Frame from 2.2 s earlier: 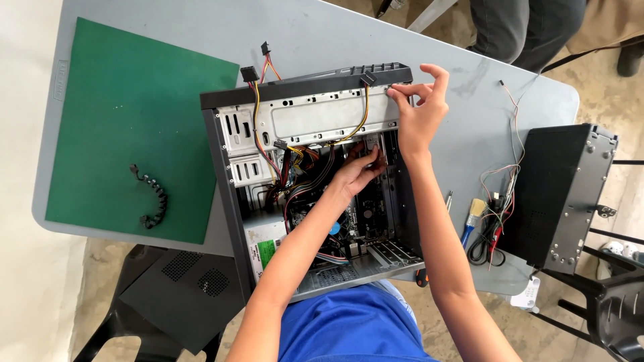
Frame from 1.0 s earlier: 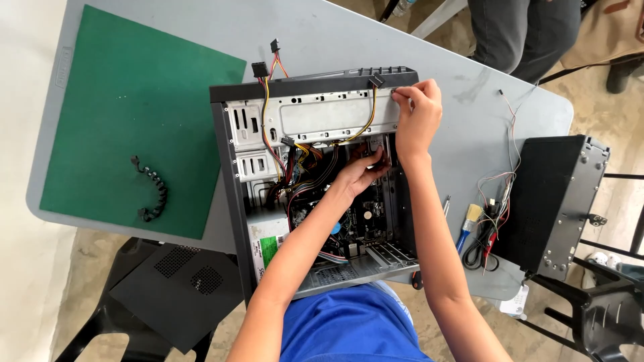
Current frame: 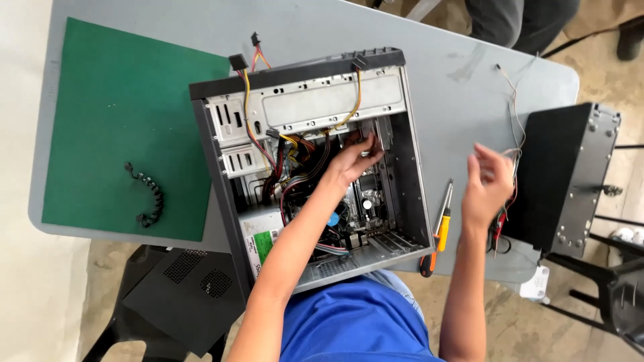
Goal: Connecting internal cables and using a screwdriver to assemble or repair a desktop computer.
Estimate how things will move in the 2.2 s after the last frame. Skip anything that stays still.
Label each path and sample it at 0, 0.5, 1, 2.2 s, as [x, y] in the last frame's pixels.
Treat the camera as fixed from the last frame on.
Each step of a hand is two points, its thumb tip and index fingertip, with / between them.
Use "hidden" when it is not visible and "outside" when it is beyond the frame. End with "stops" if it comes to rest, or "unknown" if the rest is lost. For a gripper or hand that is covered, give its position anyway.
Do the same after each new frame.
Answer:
orange and black screwdriver: [434, 244] [446, 230] [517, 190] [443, 123]
right hand: [471, 156]/[476, 146] [418, 249]/[438, 246] [521, 204]/[524, 185] [539, 76]/[505, 77]

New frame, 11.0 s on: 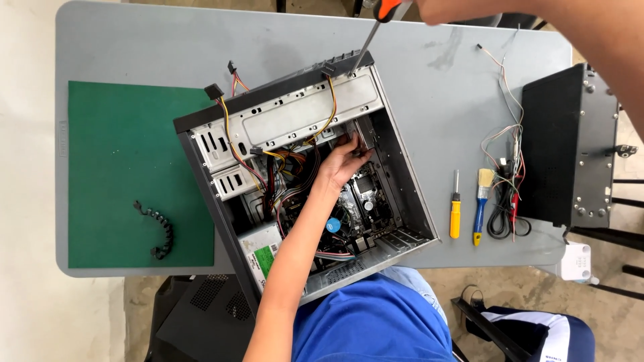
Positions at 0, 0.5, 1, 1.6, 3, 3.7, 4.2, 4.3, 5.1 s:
orange and black screwdriver: hidden hidden [370, 29] [370, 29] [392, 10] [354, 10] [359, 9] [361, 6] [456, 56]
left hand: [357, 133]/[352, 134] [359, 131]/[354, 131] [354, 136]/[356, 132] [364, 86]/[346, 59] [373, 42]/[389, 33] [360, 29]/[370, 27] [358, 31]/[368, 36] [356, 35]/[374, 19] [366, 133]/[357, 108]

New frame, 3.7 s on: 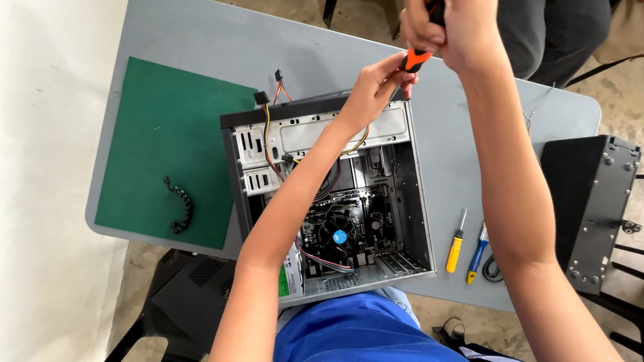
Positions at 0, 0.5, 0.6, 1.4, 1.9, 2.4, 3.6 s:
orange and black screwdriver: [413, 62] [415, 59] [418, 57] [495, 122] [478, 147] [470, 147] [474, 141]
left hand: [411, 72]/[420, 72] [407, 71]/[416, 79] [404, 73]/[425, 64] [392, 162]/[388, 137] [391, 166]/[387, 142] [389, 165]/[384, 147] [389, 165]/[384, 147]
right hand: [426, 4]/[450, 30] outside/[454, 23] outside/[462, 16] [511, 76]/[517, 93] [489, 111]/[496, 126] [483, 112]/[489, 127] [494, 106]/[495, 119]

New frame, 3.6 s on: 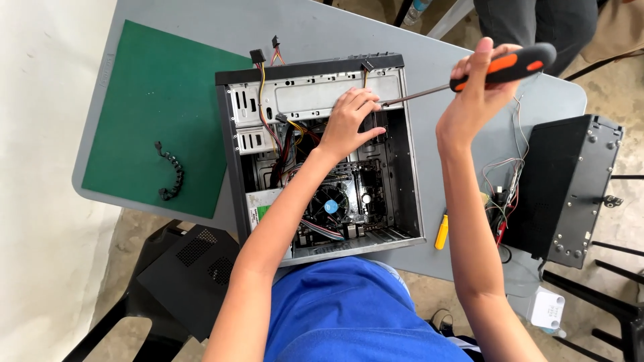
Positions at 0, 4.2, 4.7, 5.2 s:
orange and black screwdriver: [468, 81] hidden hidden [512, 76]
left hand: [385, 130]/[379, 111] [386, 109]/[384, 93] [386, 108]/[390, 97] [387, 100]/[386, 101]

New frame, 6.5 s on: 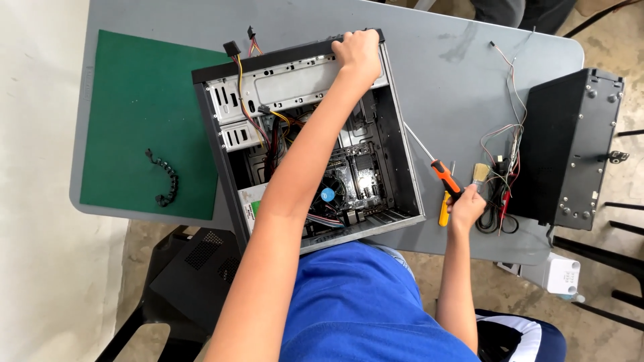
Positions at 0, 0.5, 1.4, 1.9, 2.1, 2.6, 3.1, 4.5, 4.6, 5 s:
orange and black screwdriver: [438, 166] [439, 169] [409, 157] stops
black coiled cable: [172, 175] [172, 175] [172, 175] [172, 175] [172, 175] [171, 174] [270, 218] [374, 131] stops
left hand: [359, 67]/[373, 55] [353, 63]/[371, 57] [365, 70]/[375, 58] [276, 77]/[277, 57] [174, 162]/[151, 156] [186, 192]/[172, 192] [292, 191]/[275, 184] [339, 129]/[331, 122] [347, 117]/[332, 114] [363, 91]/[342, 105]
right hand: [474, 187]/[458, 197] [436, 197]/[436, 198] [411, 208]/[423, 207] [424, 218]/[435, 213] [441, 209]/[446, 202] [300, 178]/[292, 172] [290, 220]/[294, 183] [371, 129]/[372, 128] [369, 130]/[372, 128] [367, 133]/[373, 129]

